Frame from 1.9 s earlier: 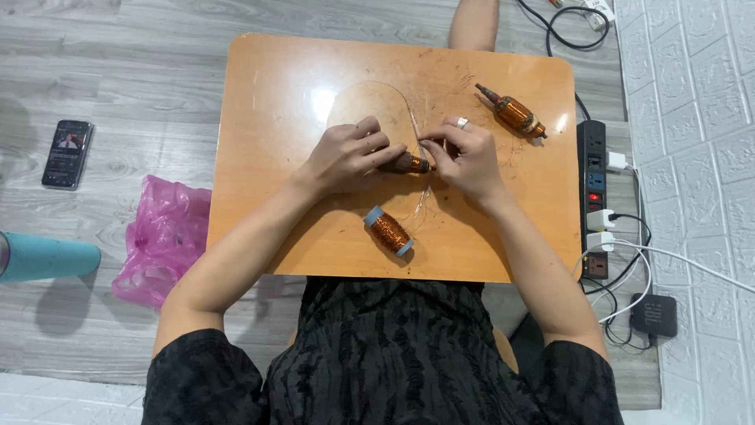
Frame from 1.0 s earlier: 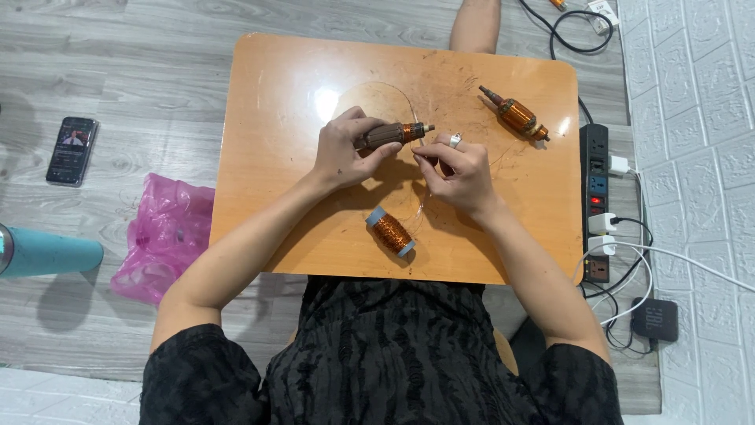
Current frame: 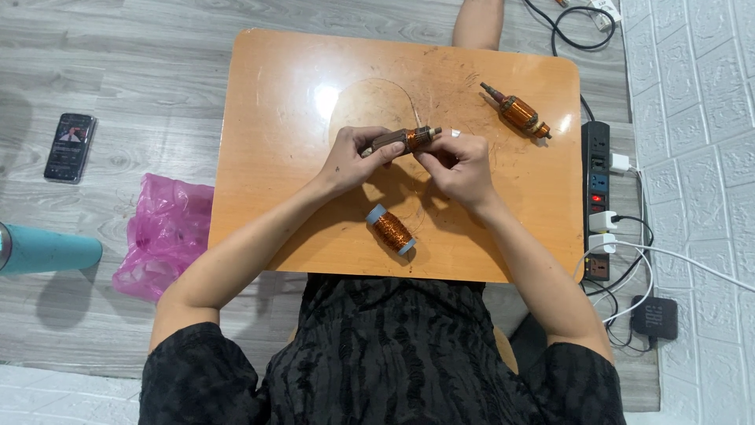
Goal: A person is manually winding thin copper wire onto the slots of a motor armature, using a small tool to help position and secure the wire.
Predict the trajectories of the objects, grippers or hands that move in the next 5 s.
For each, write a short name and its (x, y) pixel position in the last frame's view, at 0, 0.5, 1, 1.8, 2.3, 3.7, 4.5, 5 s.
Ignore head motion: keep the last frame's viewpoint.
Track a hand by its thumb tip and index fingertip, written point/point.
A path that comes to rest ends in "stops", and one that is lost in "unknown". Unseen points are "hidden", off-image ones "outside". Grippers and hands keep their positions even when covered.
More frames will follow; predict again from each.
dark motor armature with partial copper winding: (392, 142) (391, 160) (392, 154) (389, 143) (390, 148) (392, 141) (394, 161) (397, 151)
left hand: (403, 145)/(402, 152) (406, 173)/(400, 162) (402, 165)/(394, 151) (396, 149)/(394, 150) (400, 153)/(403, 151) (403, 146)/(402, 149) (398, 171)/(391, 152) (385, 149)/(406, 130)

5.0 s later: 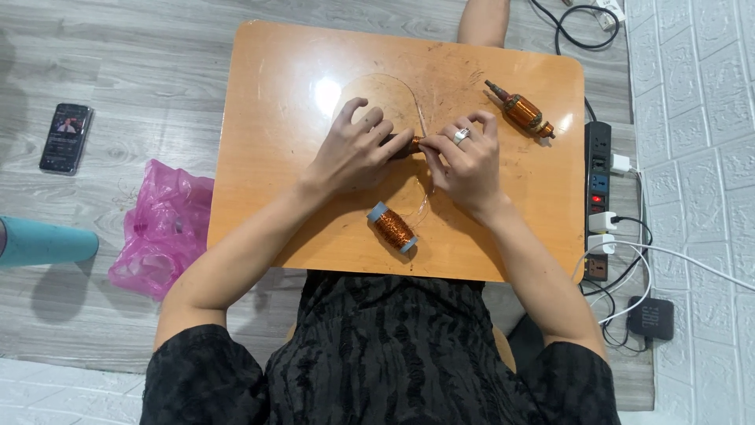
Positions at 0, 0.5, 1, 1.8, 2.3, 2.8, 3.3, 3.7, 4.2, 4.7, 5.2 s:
dark motor armature with partial copper winding: (399, 146) (403, 140) (393, 139) (399, 139) (394, 144) (384, 134) (383, 138) (373, 131) (368, 129) (372, 132) (390, 143)
left hand: (386, 144)/(408, 125) (412, 145)/(413, 115) (400, 145)/(396, 122) (402, 141)/(414, 123) (415, 148)/(411, 133) (387, 118)/(401, 122) (383, 117)/(400, 123) (370, 109)/(387, 115) (365, 104)/(382, 108) (370, 106)/(387, 112) (396, 125)/(409, 129)
right hand: (418, 139)/(425, 143) (415, 144)/(418, 147) (413, 153)/(415, 156) (421, 142)/(422, 144) (415, 148)/(416, 150) (416, 146)/(432, 117) (450, 142)/(442, 98) (445, 133)/(440, 118) (436, 141)/(453, 171) (407, 160)/(408, 150) (443, 120)/(436, 116)

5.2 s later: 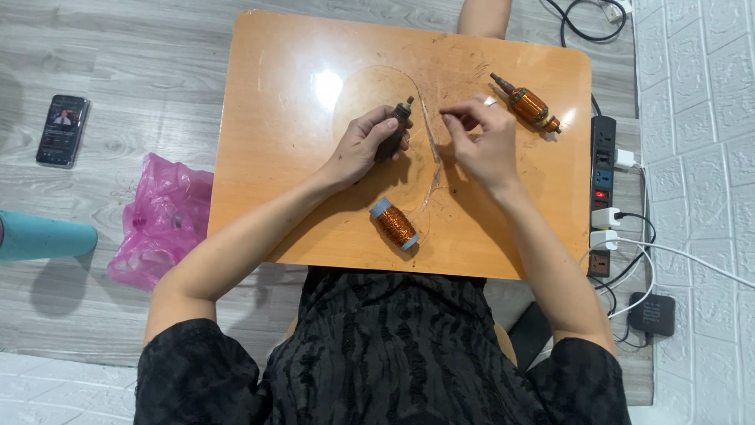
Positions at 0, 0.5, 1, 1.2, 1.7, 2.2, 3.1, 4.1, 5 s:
dark motor armature with partial copper winding: (390, 137) (375, 120) (365, 117) (358, 115) (365, 119) (377, 126) (382, 139) (388, 137) (387, 142)
left hand: (397, 120)/(409, 124) (377, 99)/(388, 104) (359, 88)/(376, 92) (350, 83)/(366, 87) (359, 89)/(377, 94) (378, 103)/(395, 105) (381, 108)/(398, 113) (395, 120)/(407, 118) (392, 118)/(405, 125)
right hand: (444, 114)/(437, 110) (432, 143)/(422, 143) (440, 148)/(431, 146) (443, 148)/(433, 146) (451, 142)/(442, 136) (406, 160)/(413, 132) (426, 136)/(421, 133) (462, 119)/(459, 112) (439, 145)/(451, 146)

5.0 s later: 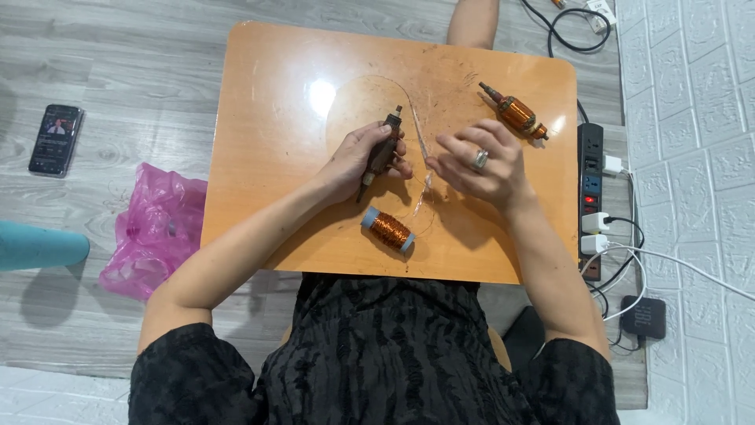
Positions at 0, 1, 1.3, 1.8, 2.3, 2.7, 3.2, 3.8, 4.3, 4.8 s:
dark motor armature with partial copper winding: (382, 150) (387, 150) (380, 148) (383, 150) (385, 153) (385, 151) (384, 149) (383, 153) (383, 153) (422, 151)
left hand: (387, 126)/(400, 133) (391, 131)/(403, 135) (383, 122)/(396, 129) (389, 128)/(402, 137) (392, 129)/(404, 139) (391, 130)/(403, 136) (389, 127)/(402, 132) (391, 129)/(403, 138) (390, 129)/(402, 137) (426, 134)/(442, 136)
right hand: (432, 153)/(444, 154) (443, 127)/(455, 136) (453, 154)/(454, 154) (444, 143)/(440, 149) (425, 174)/(425, 175) (447, 133)/(446, 139) (446, 122)/(452, 115) (442, 142)/(439, 149) (439, 139)/(440, 152) (492, 148)/(490, 155)

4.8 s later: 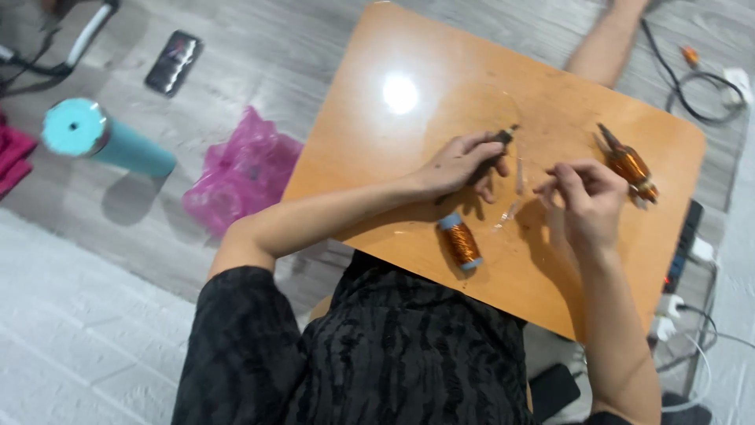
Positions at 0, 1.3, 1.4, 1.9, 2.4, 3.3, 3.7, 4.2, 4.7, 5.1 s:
dark motor armature with partial copper winding: (487, 161) (394, 164) (395, 163) (406, 163) (427, 158) (452, 163) (455, 164) (469, 174) (453, 156) (466, 177)
left hand: (497, 145)/(510, 149) (398, 141)/(409, 144) (396, 141)/(409, 144) (408, 145)/(419, 146) (434, 147)/(444, 144) (462, 160)/(470, 164) (464, 163)/(474, 161) (476, 187)/(480, 154) (463, 165)/(465, 139) (462, 189)/(484, 171)
right hand: (561, 170)/(558, 176) (437, 160)/(436, 166) (436, 161)/(435, 167) (435, 164)/(441, 151) (451, 163)/(449, 158) (478, 163)/(477, 164) (477, 180)/(476, 175) (500, 173)/(497, 166) (489, 173)/(487, 169) (493, 167)/(491, 161)

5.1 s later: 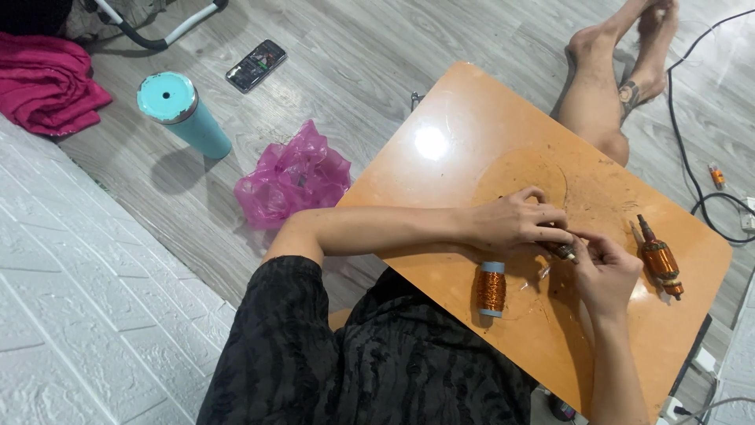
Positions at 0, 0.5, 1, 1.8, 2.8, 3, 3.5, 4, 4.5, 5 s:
dark motor armature with partial copper winding: (551, 242) (536, 237) (521, 216) (534, 210) (542, 231) (546, 234) (547, 225) (541, 219) (537, 216) (546, 224)
left hand: (542, 251)/(572, 242) (532, 263)/(551, 232) (528, 239)/(526, 210) (550, 229)/(543, 210) (538, 208)/(565, 219) (552, 219)/(554, 225) (555, 214)/(556, 218) (531, 215)/(559, 209) (536, 224)/(556, 208) (556, 214)/(554, 218)
right hand: (577, 242)/(576, 236) (569, 236)/(569, 235) (558, 225)/(557, 225) (564, 233)/(560, 235) (564, 232)/(564, 229) (561, 233)/(564, 233) (570, 236)/(572, 239) (554, 240)/(556, 241) (554, 240)/(551, 238) (560, 232)/(561, 233)

